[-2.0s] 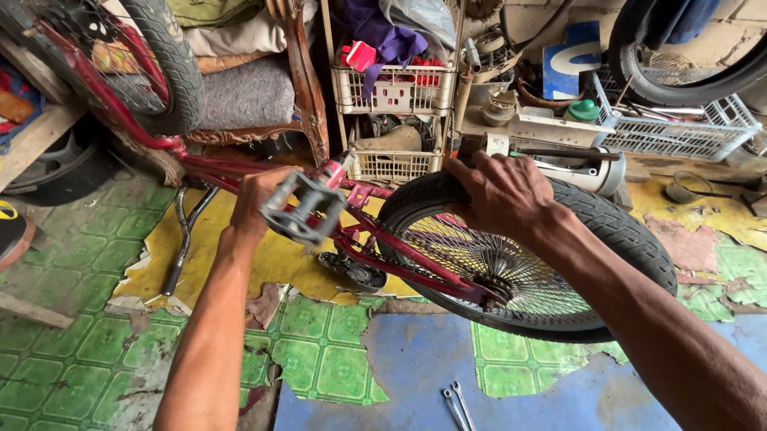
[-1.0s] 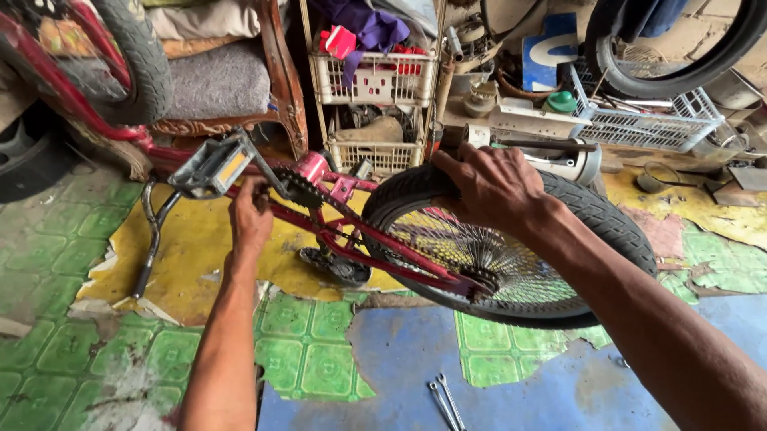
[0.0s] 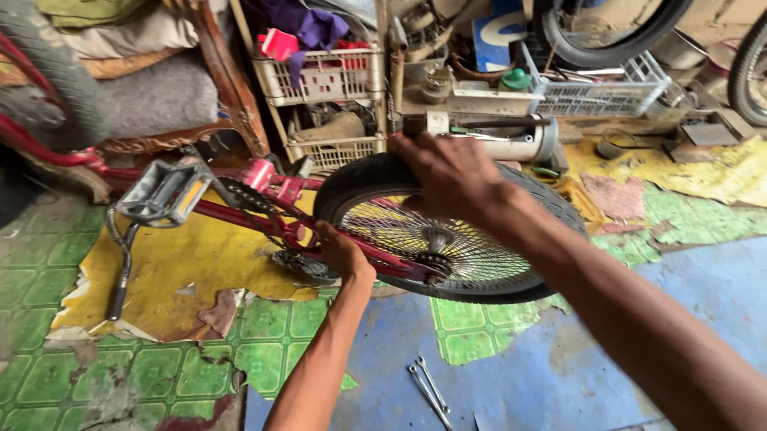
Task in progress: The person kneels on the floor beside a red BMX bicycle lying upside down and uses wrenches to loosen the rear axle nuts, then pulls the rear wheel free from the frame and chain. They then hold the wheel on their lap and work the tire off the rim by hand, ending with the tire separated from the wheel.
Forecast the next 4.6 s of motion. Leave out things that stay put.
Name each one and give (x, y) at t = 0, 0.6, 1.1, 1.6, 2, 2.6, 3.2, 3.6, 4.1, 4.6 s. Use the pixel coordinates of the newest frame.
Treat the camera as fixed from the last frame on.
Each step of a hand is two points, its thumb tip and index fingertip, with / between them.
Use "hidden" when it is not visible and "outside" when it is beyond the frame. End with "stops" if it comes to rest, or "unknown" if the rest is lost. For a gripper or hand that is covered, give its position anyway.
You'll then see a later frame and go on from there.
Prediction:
spoked bicycle rear wheel with black tire: (446, 230) (452, 231) (484, 247) (474, 245) (488, 235) (486, 229) (482, 222) (517, 227) (599, 308) (660, 337)
bicycle chain: (324, 227) (326, 229) (337, 227) (338, 247) (347, 253) (349, 253) (367, 286) (369, 274) (353, 296) (366, 294)
left hand: (310, 210)/(321, 211) (300, 213)/(325, 219) (307, 208)/(310, 217) (413, 259)/(402, 249) (448, 270)/(446, 267) (471, 276)/(474, 281) (470, 313)/(465, 314) (408, 334)/(412, 325) (430, 328)/(423, 313) (636, 312)/(610, 247)
right hand: (401, 206)/(402, 141) (496, 222)/(503, 180) (529, 243)/(540, 206) (501, 232)/(509, 198) (506, 212)/(515, 172) (487, 189)/(491, 155) (474, 176)/(487, 144) (528, 187)/(534, 150) (614, 287)/(634, 258) (695, 320)/(708, 284)

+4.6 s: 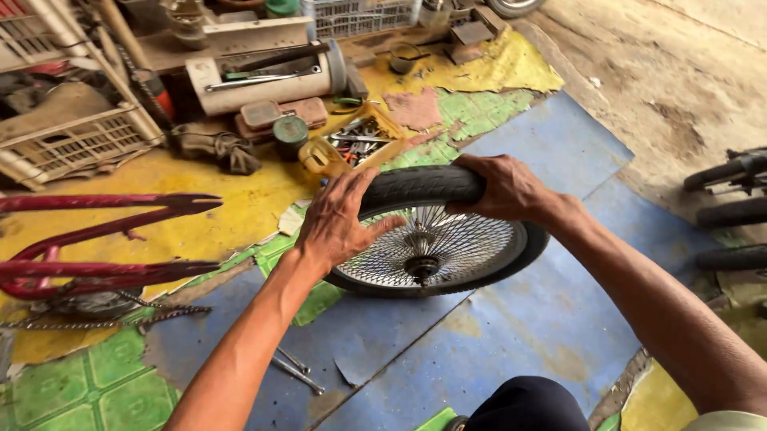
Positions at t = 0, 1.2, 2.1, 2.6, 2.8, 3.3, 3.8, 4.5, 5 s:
spoked bicycle rear wheel with black tire: (429, 236) (457, 250) (444, 245) (437, 247) (444, 263) (356, 274) (373, 279) (381, 283) (396, 278)
left hand: (402, 223)/(370, 168) (451, 246)/(430, 221) (430, 237)/(396, 212) (397, 232)/(406, 189) (395, 196)/(409, 152) (349, 228)/(314, 194) (385, 248)/(342, 198) (399, 263)/(357, 208) (403, 257)/(371, 202)
right hand: (451, 210)/(454, 174) (495, 235)/(507, 184) (409, 306)/(408, 292) (586, 257)/(583, 237) (515, 330)/(509, 280) (401, 284)/(399, 284) (387, 301)/(390, 302) (393, 307)/(394, 308) (390, 306)/(396, 307)

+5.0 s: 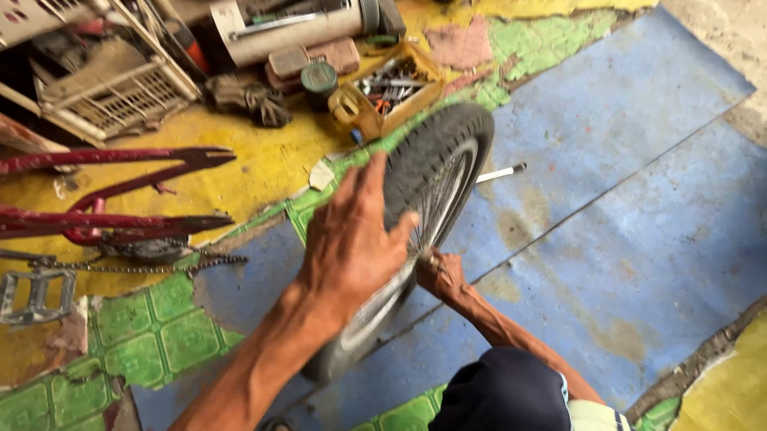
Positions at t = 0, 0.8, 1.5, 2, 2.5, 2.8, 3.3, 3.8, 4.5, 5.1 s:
spoked bicycle rear wheel with black tire: (401, 239) (384, 248) (388, 238) (402, 235) (409, 232) (405, 228) (409, 230) (410, 227) (415, 229) (417, 224)
left hand: (411, 217)/(375, 153) (389, 218)/(347, 160) (400, 196)/(358, 140) (426, 194)/(384, 136) (437, 187)/(396, 132) (429, 169)/(392, 114) (441, 182)/(405, 124) (432, 177)/(399, 119) (443, 182)/(409, 123) (442, 180)/(411, 120)
right hand: (421, 264)/(426, 266) (418, 263)/(425, 257) (424, 263)/(419, 258) (423, 263)/(425, 256) (421, 258)/(423, 254) (424, 256)/(420, 249) (428, 270)/(429, 269) (430, 259)/(429, 261) (427, 261)/(434, 255) (429, 261)/(431, 263)

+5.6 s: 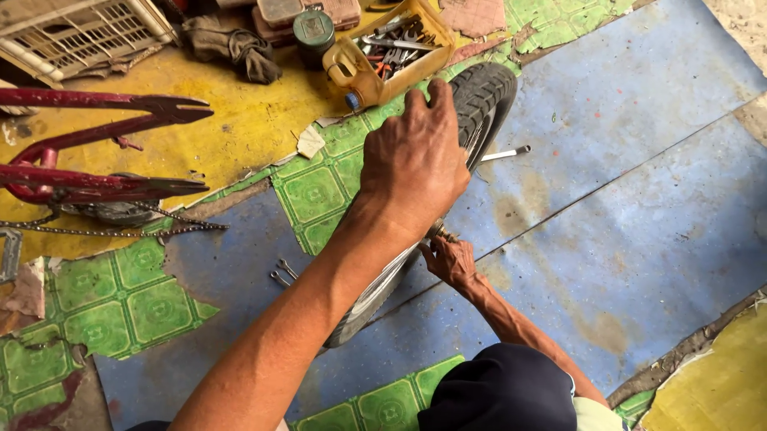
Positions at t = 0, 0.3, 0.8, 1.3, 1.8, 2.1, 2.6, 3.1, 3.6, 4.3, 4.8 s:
spoked bicycle rear wheel with black tire: (424, 207) (428, 206) (427, 195) (429, 192) (434, 195) (434, 194) (433, 195) (420, 204) (405, 227) (421, 228) (448, 212)
left hand: (453, 148)/(432, 77) (454, 141)/(438, 76) (462, 144)/(444, 79) (469, 149)/(449, 78) (473, 150)/(453, 78) (476, 153)/(456, 84) (472, 152)/(453, 83) (451, 151)/(423, 88) (437, 184)/(408, 132) (453, 196)/(427, 123) (459, 205)/(434, 128)
right hand: (418, 244)/(431, 246) (424, 244)/(421, 243) (419, 238)/(414, 233) (405, 240)/(407, 216) (397, 241)/(403, 218) (399, 239)/(405, 215) (402, 239)/(402, 224) (421, 246)/(418, 240) (463, 174)/(470, 173) (452, 187)/(466, 183) (491, 187)/(484, 194)

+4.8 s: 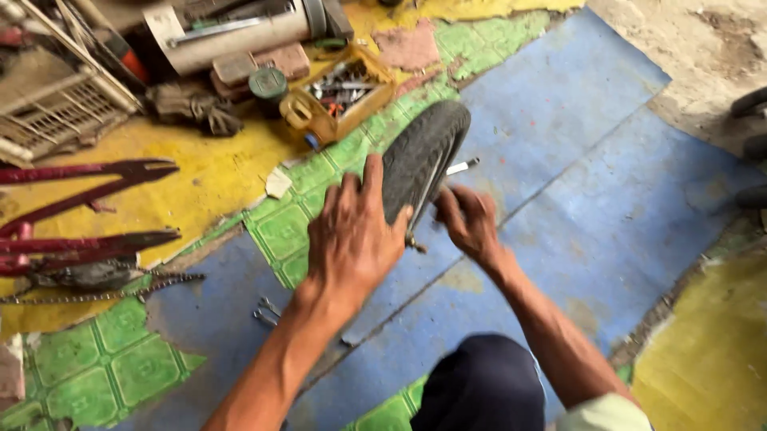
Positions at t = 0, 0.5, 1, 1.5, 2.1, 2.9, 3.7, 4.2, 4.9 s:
spoked bicycle rear wheel with black tire: (398, 221) (404, 207) (406, 193) (401, 190) (394, 187) stops
left hand: (407, 215)/(373, 153) (423, 176)/(389, 124) (445, 150)/(402, 125) (427, 143)/(381, 114) (409, 134)/(382, 131) (417, 133)/(374, 111) (431, 133)/(385, 104) (430, 130)/(382, 96) (436, 137)/(392, 110)
right hand: (443, 197)/(439, 205) (403, 242)/(396, 233) (401, 245)/(399, 242) (408, 239)/(406, 238) (405, 239)/(405, 241) (401, 236)/(405, 238) (398, 233)/(404, 235) (402, 238)/(401, 234) (393, 234)/(396, 224)

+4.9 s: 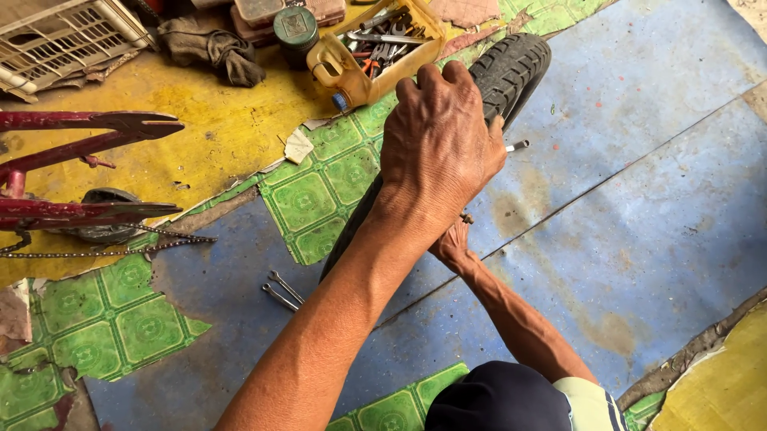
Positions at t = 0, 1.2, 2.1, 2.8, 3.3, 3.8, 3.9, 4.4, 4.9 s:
left hand: (500, 123)/(448, 81) (459, 123)/(407, 80) (458, 119)/(404, 85) (490, 128)/(437, 87) (503, 131)/(450, 88) (506, 132)/(452, 89) (506, 133)/(453, 89) (498, 124)/(445, 83) (497, 131)/(443, 93)
right hand: (419, 218)/(424, 207) (455, 230)/(464, 210) (437, 232)/(439, 223) (428, 220)/(429, 217) (424, 217)/(426, 213) (423, 218)/(426, 214) stops

